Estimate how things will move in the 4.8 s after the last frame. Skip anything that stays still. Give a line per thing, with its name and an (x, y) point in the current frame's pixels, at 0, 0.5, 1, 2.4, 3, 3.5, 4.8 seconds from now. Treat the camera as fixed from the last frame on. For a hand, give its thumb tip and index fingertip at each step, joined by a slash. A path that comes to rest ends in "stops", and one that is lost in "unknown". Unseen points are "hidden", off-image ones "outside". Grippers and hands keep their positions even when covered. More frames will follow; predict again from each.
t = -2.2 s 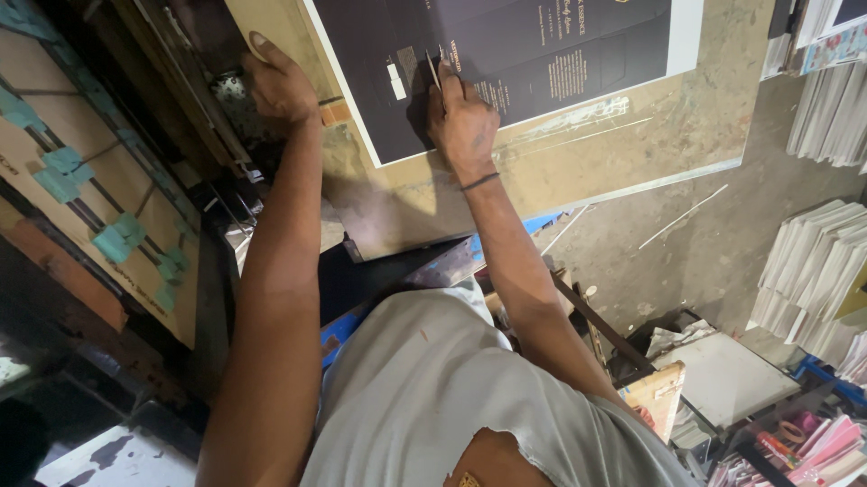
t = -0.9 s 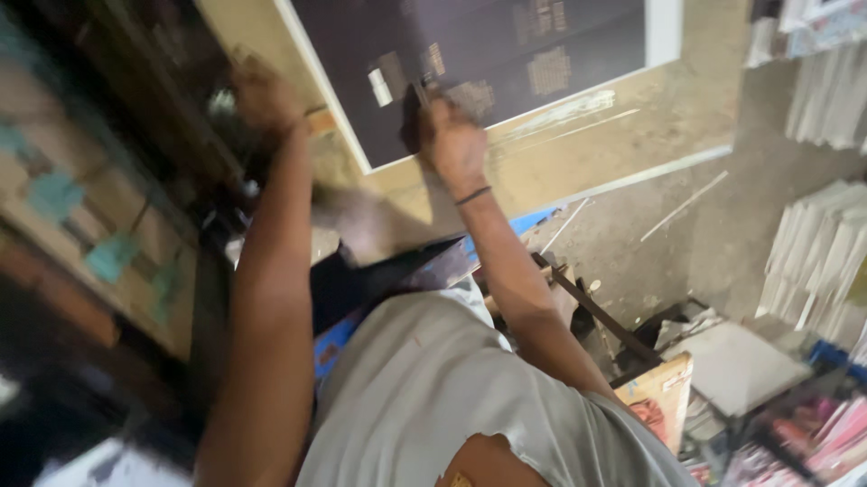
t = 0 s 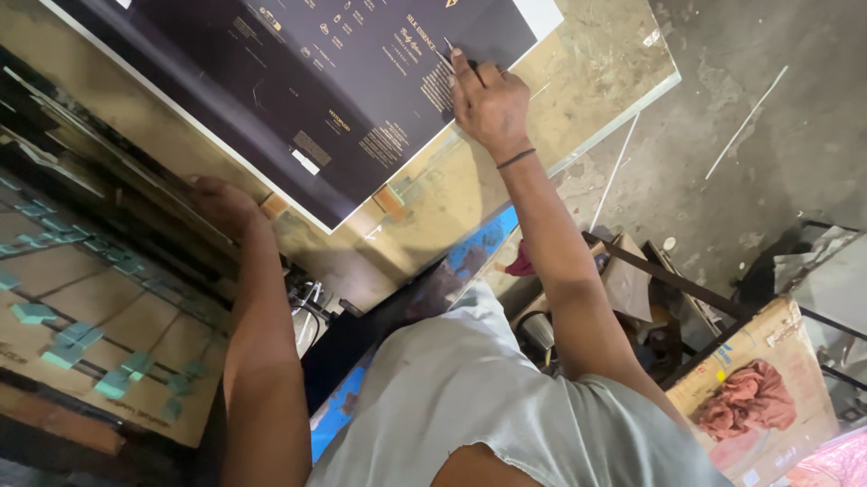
small metal divider tool: (448, 55) (448, 55) (448, 53) (439, 64) (337, 144) (338, 143) (453, 28)
left hand: (193, 180)/(210, 184) (191, 180)/(189, 185) (192, 181)/(195, 185) (194, 177)/(210, 182) (199, 171)/(218, 179) (201, 174)/(217, 181) (192, 178)/(196, 180)
right hand: (455, 78)/(457, 51) (456, 74)/(456, 49) (457, 74)/(456, 48) (435, 90)/(435, 63) (346, 157)/(341, 133) (349, 157)/(342, 134) (459, 50)/(459, 21)

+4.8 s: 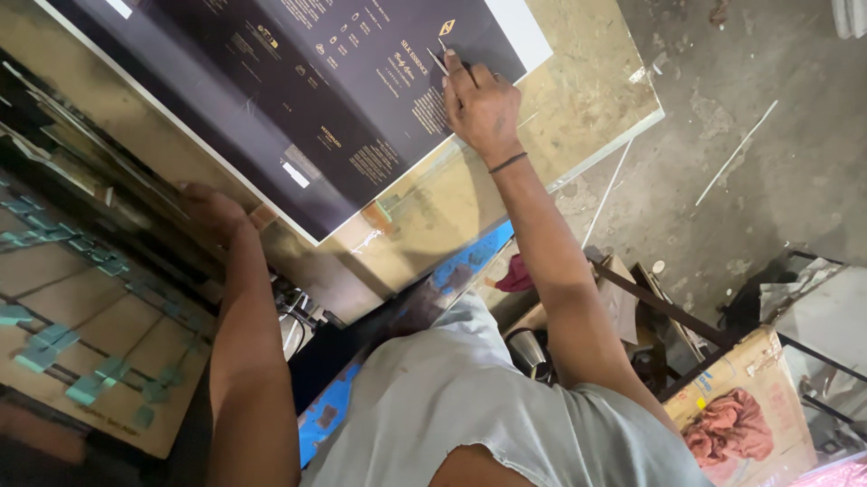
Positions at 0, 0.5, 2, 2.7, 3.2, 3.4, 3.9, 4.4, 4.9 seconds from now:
small metal divider tool: (442, 58) (442, 55) (469, 31) (470, 28) (469, 28) (469, 28) (483, 42) (535, 95) (533, 92)
left hand: (181, 186)/(185, 187) (182, 186)/(184, 190) (183, 186)/(186, 189) (182, 185)/(186, 190) (183, 188)/(189, 190) (182, 187)/(189, 192) (188, 190)/(196, 191) (188, 178)/(206, 180) (182, 176)/(198, 183)
right hand: (447, 78)/(448, 52) (447, 76)/(449, 48) (474, 53)/(475, 25) (477, 51)/(479, 22) (476, 50)/(477, 22) (477, 50)/(478, 21) (488, 57)/(490, 30) (527, 98)/(539, 76) (527, 96)/(541, 70)

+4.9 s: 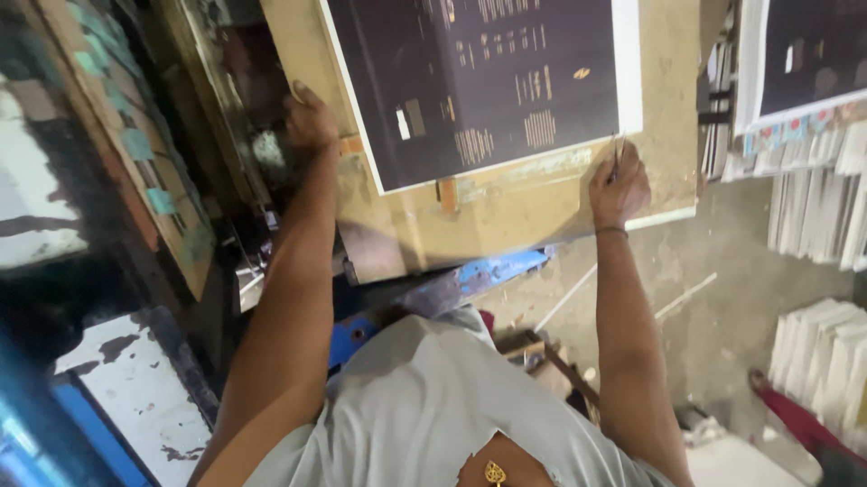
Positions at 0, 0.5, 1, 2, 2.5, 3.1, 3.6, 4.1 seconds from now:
small metal divider tool: (616, 153) (618, 151) (616, 152) (592, 188) (614, 202) (578, 331) (484, 456) (584, 441)
left hand: (299, 81)/(296, 97) (301, 77)/(298, 95) (356, 191)/(325, 194) (378, 221)/(354, 212) (401, 220)/(370, 204) (518, 227)/(523, 215) (541, 383)/(544, 383) (556, 383)/(561, 376)
right hand: (611, 154)/(630, 139) (611, 156)/(629, 139) (610, 159)/(628, 143) (593, 191)/(602, 177) (613, 201)/(618, 195) (577, 339)/(578, 335) (486, 461)/(480, 452) (576, 448)/(578, 437)

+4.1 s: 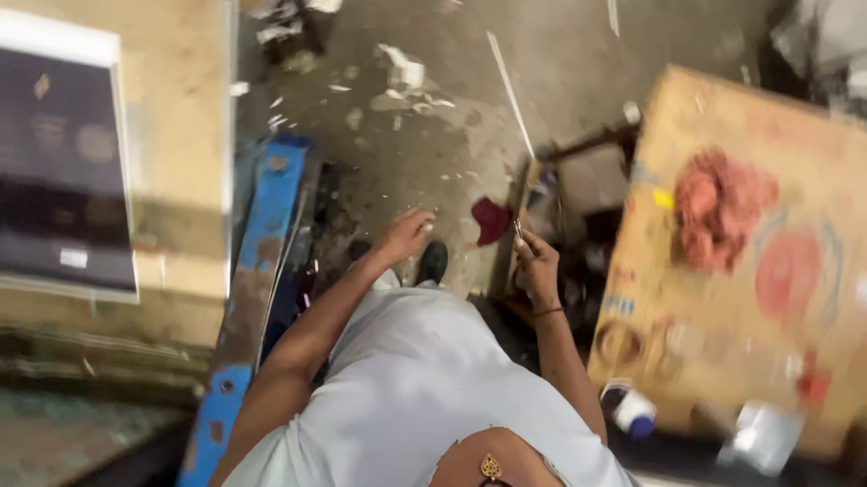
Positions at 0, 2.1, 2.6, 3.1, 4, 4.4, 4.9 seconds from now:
roll of brown tape: (619, 344) (619, 344) (619, 344) (619, 344) (619, 344) (619, 344) (491, 286)
left hand: (426, 230)/(428, 219) outside (194, 13)/(166, 17) (190, 21)/(160, 27) (582, 240)/(583, 252) (590, 291)/(598, 299) (565, 335)/(576, 334)

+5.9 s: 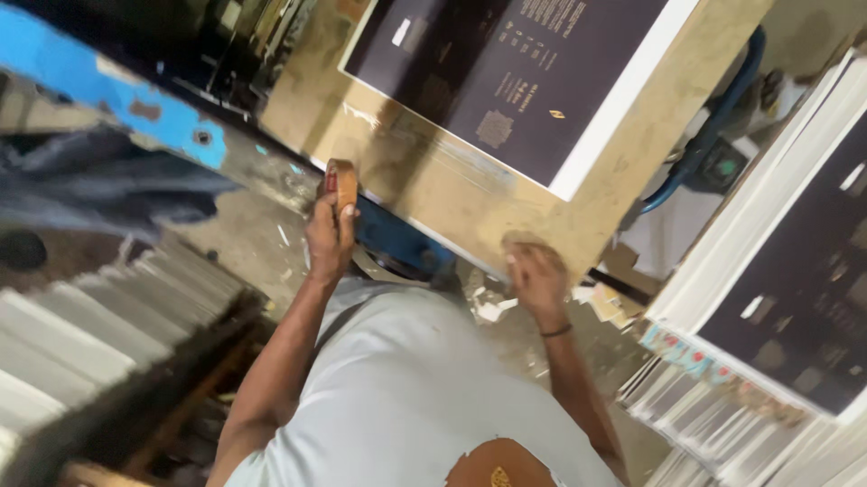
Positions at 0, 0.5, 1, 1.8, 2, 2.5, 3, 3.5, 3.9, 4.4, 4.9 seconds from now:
roll of brown tape: (340, 185) (256, 48) (274, 65) (286, 70) (286, 75) (292, 75) (297, 79) (294, 80) (324, 85) (418, 129) (406, 129)
left hand: (349, 207)/(340, 195) (271, 78)/(271, 73) (288, 105)/(289, 75) (300, 106)/(296, 91) (295, 113)/(297, 86) (300, 116)/(301, 90) (299, 115)/(302, 81) (297, 116)/(299, 91) (326, 113)/(329, 94) (391, 163)/(398, 140) (386, 175)/(394, 151)
right hand: (514, 256)/(515, 249) (526, 226)/(533, 225) (526, 221)/(533, 219) (520, 225)/(527, 221) (519, 226)/(528, 221) (526, 229)/(533, 228) (525, 228)/(531, 228) (524, 227)/(530, 226) (522, 236)/(538, 225) (445, 199)/(487, 166) (423, 172)/(443, 157)

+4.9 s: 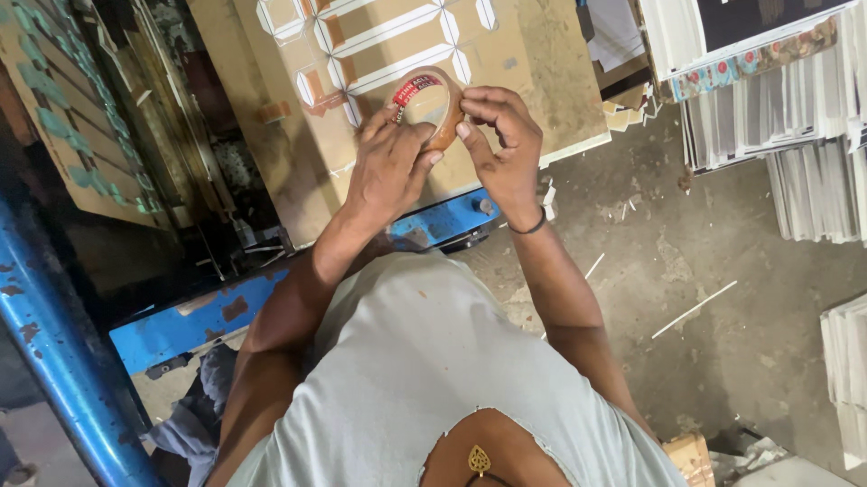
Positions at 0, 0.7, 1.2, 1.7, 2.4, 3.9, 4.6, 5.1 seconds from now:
roll of brown tape: (427, 108) (411, 118) (426, 230) (399, 140) (438, 120) (454, 111) (452, 116) (515, 134)
left hand: (438, 153)/(431, 132) (436, 130)/(431, 123) (465, 286)/(479, 288) (433, 146)/(427, 155) (469, 130)/(465, 130) (462, 105)/(471, 109) (489, 134)/(485, 124) (543, 157)/(544, 147)
right hand: (460, 124)/(464, 99) (471, 134)/(490, 73) (595, 239)/(610, 240) (595, 228)/(605, 215) (495, 123)/(496, 111) (522, 139)/(524, 129) (507, 125)/(518, 112) (568, 165)/(583, 122)

